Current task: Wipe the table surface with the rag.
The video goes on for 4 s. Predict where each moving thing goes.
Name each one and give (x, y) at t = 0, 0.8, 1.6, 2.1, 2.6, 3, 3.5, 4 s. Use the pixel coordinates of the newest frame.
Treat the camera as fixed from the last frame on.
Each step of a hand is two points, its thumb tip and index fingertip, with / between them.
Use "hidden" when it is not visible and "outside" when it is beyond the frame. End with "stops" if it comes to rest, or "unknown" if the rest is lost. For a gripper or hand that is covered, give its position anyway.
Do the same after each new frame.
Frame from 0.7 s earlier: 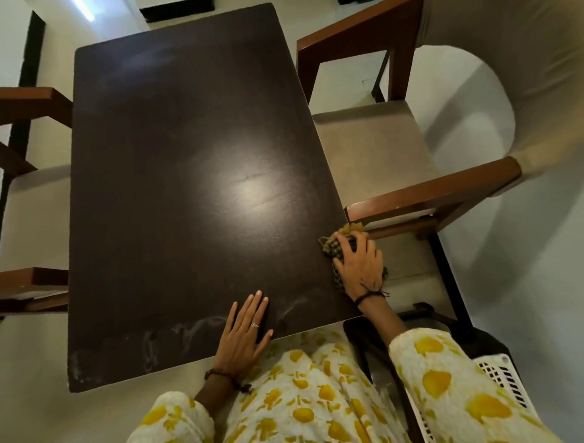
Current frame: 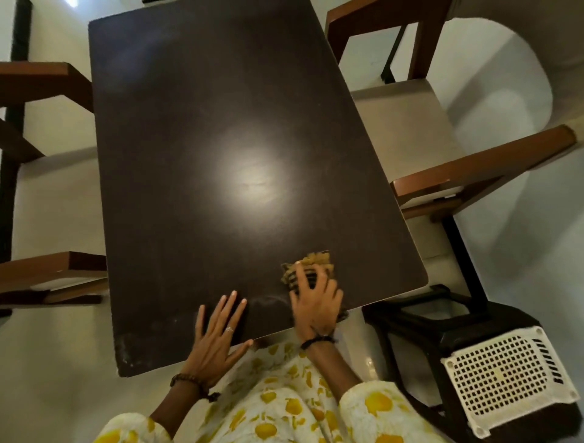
yellow and black checkered rag: (309, 275) (302, 297) (284, 285) (213, 313) (193, 332) (130, 311) (143, 350) (182, 340)
left hand: (251, 336)/(243, 299) (206, 350)/(199, 310) (160, 361)/(141, 326) (154, 366)/(126, 331) (132, 373)/(111, 342) (121, 384)/(116, 348) (128, 384)/(115, 358) (135, 376)/(118, 344)
right hand: (283, 301)/(297, 268) (274, 322)/(291, 297) (261, 299)/(279, 276) (204, 359)/(205, 322) (176, 395)/(182, 348) (113, 326)/(110, 295) (133, 395)/(120, 361) (179, 383)/(157, 356)

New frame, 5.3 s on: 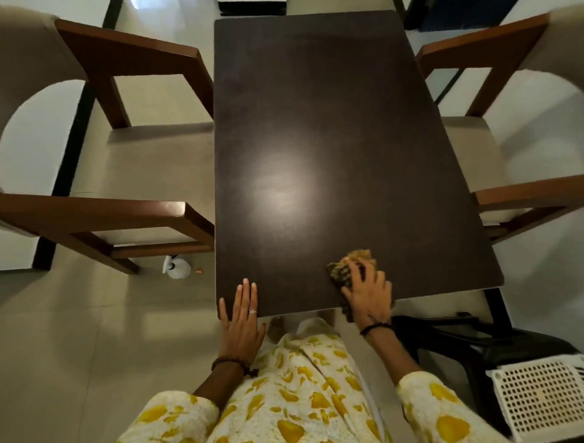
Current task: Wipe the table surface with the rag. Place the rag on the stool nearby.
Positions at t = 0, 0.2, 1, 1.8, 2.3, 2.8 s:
yellow and black checkered rag: (353, 273) (393, 268) (453, 260) (498, 267) (576, 341) outside
left hand: (266, 325)/(253, 284) (300, 333)/(298, 277) (402, 301)/(395, 261) (443, 302)/(440, 265) (497, 323)/(542, 275) outside
right hand: (342, 302)/(349, 270) (377, 278)/(393, 258) (437, 292)/(444, 261) (491, 266)/(503, 252) unknown

